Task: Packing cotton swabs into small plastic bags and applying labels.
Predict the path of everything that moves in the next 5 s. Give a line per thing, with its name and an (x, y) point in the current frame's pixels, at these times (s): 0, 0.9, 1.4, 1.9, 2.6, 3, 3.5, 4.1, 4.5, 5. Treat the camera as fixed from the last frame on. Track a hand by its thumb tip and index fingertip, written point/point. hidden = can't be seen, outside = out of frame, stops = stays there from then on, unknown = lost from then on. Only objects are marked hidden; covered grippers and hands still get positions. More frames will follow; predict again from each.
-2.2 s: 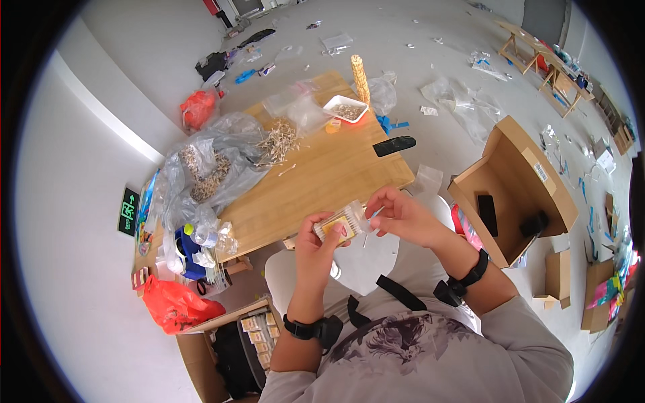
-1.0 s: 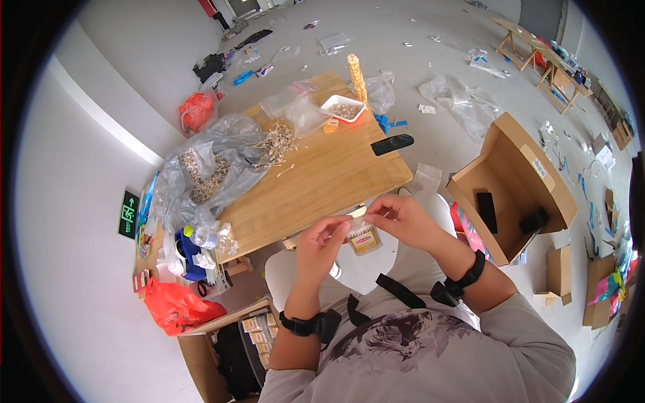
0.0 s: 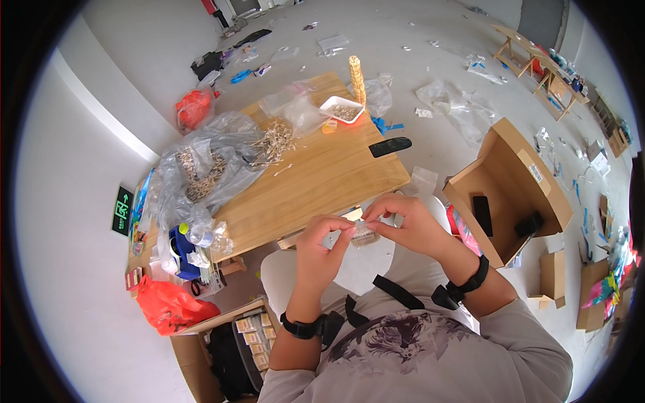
labelled packet of cotton swabs: (363, 234) (365, 236) (371, 231) (361, 222) (358, 230) (357, 227) (353, 228) (353, 229) (331, 222) (218, 246)
left hand: (351, 231)/(348, 226) (358, 229)/(354, 226) (349, 222)/(344, 220) (326, 215)/(331, 227) (319, 218)/(326, 236) (323, 223)/(329, 241) (318, 224)/(324, 240) (312, 220)/(321, 236) (319, 223)/(316, 215) (218, 258)/(212, 249)
right hand: (373, 227)/(372, 221) (372, 226)/(372, 222) (377, 208)/(377, 206) (374, 226)/(368, 215) (375, 235)/(364, 221) (375, 231)/(365, 217) (373, 229)/(363, 216) (372, 230)/(363, 219) (373, 217)/(360, 210) (399, 200)/(391, 203)

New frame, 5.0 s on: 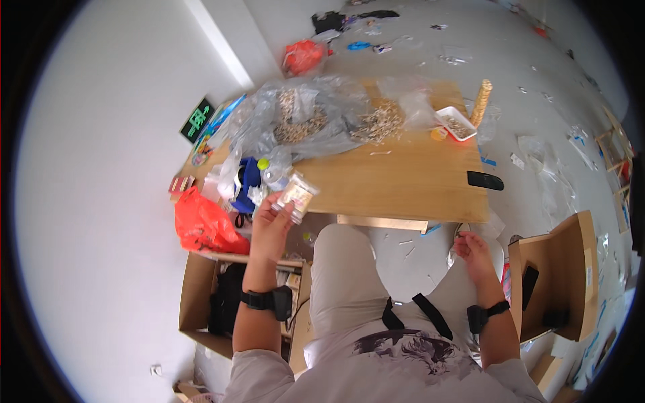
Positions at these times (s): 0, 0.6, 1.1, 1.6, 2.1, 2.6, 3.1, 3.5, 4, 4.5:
labelled packet of cotton swabs: (297, 195) (247, 305) (263, 323) (272, 313) (269, 307) (265, 300) hidden hidden hidden hidden
left hand: (287, 206)/(284, 194) (250, 307)/(250, 304) (265, 325)/(259, 325) (268, 311)/(268, 309) (281, 315)/(281, 303) (248, 273)/(245, 265) (341, 177)/(351, 157) (411, 133)/(423, 125) (409, 129)/(412, 119) (412, 126)/(413, 123)
right hand: (471, 234)/(463, 232) (465, 233)/(458, 232) (462, 236)/(456, 235) (463, 237)/(456, 236) (462, 238)/(455, 238) (454, 242)/(447, 242) (445, 245)/(438, 245) stops

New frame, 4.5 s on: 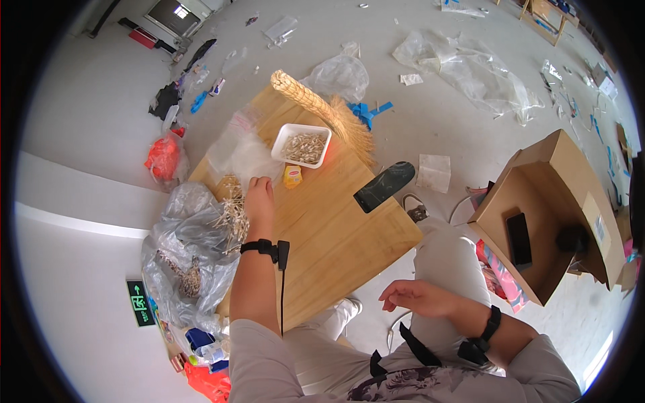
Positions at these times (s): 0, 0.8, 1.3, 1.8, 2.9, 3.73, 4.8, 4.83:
small empty clear zip bag: (262, 172) (367, 352) outside outside outside outside (428, 239) (431, 225)
left hand: (270, 184)/(268, 178) (360, 347)/(358, 337) (366, 402)/(359, 402) (352, 402)/(347, 402) outside (363, 380)/(356, 379) (337, 324)/(326, 316) (333, 322)/(324, 313)
right hand: (393, 300)/(383, 300) (385, 341)/(383, 333) (383, 388)/(376, 385) (381, 396)/(368, 394) (381, 396)/(376, 396) (377, 401)/(353, 394) (426, 253)/(414, 223) (430, 236)/(418, 206)

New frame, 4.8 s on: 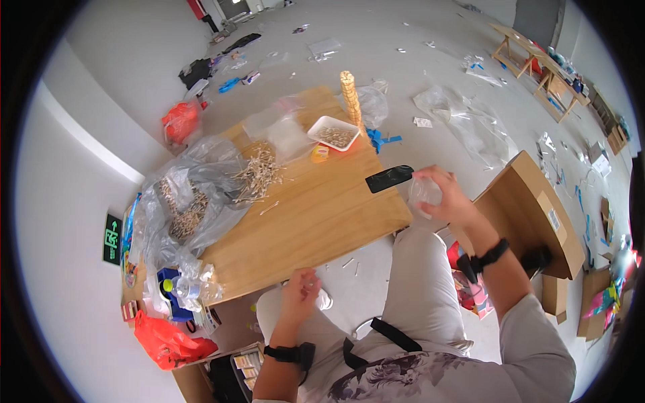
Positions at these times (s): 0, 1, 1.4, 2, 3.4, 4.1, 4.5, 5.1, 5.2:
small empty clear zip bag: (424, 193) (416, 173) (402, 178) stops
small bunch of wooden cotton swabs: hidden hidden hidden hidden (280, 203) (285, 205) (286, 209) (298, 221) (299, 223)
left hand: (319, 283)/(313, 273) (303, 275)/(308, 274) (307, 275)/(311, 273) (306, 243)/(302, 238) (275, 206)/(274, 198) (273, 220)/(273, 214) (283, 230)/(282, 225) (308, 227)/(303, 212) (308, 223)/(303, 205)
right hand: (420, 210)/(416, 183) (416, 185)/(406, 168) (402, 190)/(391, 173) (354, 227)/(357, 226) (345, 228)/(349, 228) stops

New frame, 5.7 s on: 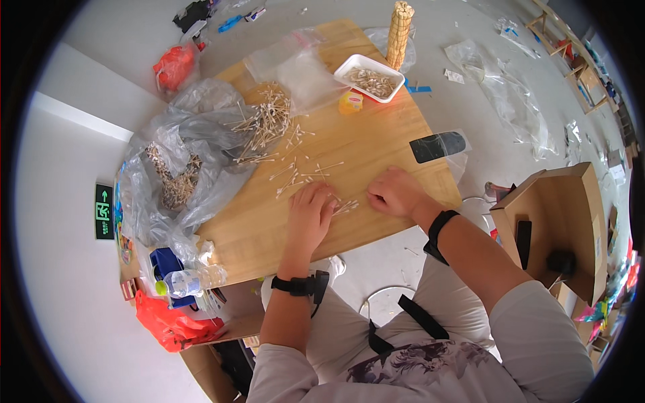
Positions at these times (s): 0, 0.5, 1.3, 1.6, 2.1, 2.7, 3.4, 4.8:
small bunch of wooden cotton swabs: (333, 204) (334, 199) (341, 204) (343, 206) (344, 202) (351, 201) (352, 198) (340, 199)
left hand: (336, 208)/(332, 188) (331, 213)/(315, 171) (330, 214)/(328, 195) (335, 216)/(336, 199) (340, 208)/(329, 183) (349, 208)/(345, 193) (366, 208)/(337, 183) (365, 226)/(343, 198)
right hand: (376, 198)/(382, 198) (376, 197)/(383, 198) (382, 183)/(380, 180) (350, 170)/(337, 167) (347, 184)/(348, 181) outside unknown

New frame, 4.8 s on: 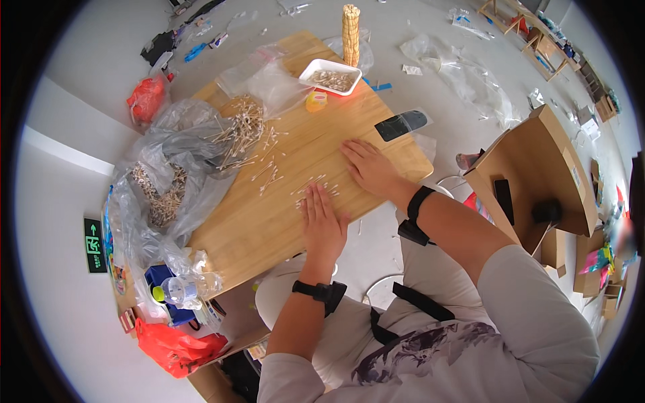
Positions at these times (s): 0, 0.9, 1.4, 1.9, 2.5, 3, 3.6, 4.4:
left hand: (345, 212)/(319, 188) (304, 194)/(297, 172) (304, 192)/(300, 169) (305, 193)/(300, 169) (307, 197)/(298, 168) (306, 199)/(296, 171) (298, 200)/(291, 181) (296, 205)/(290, 202)

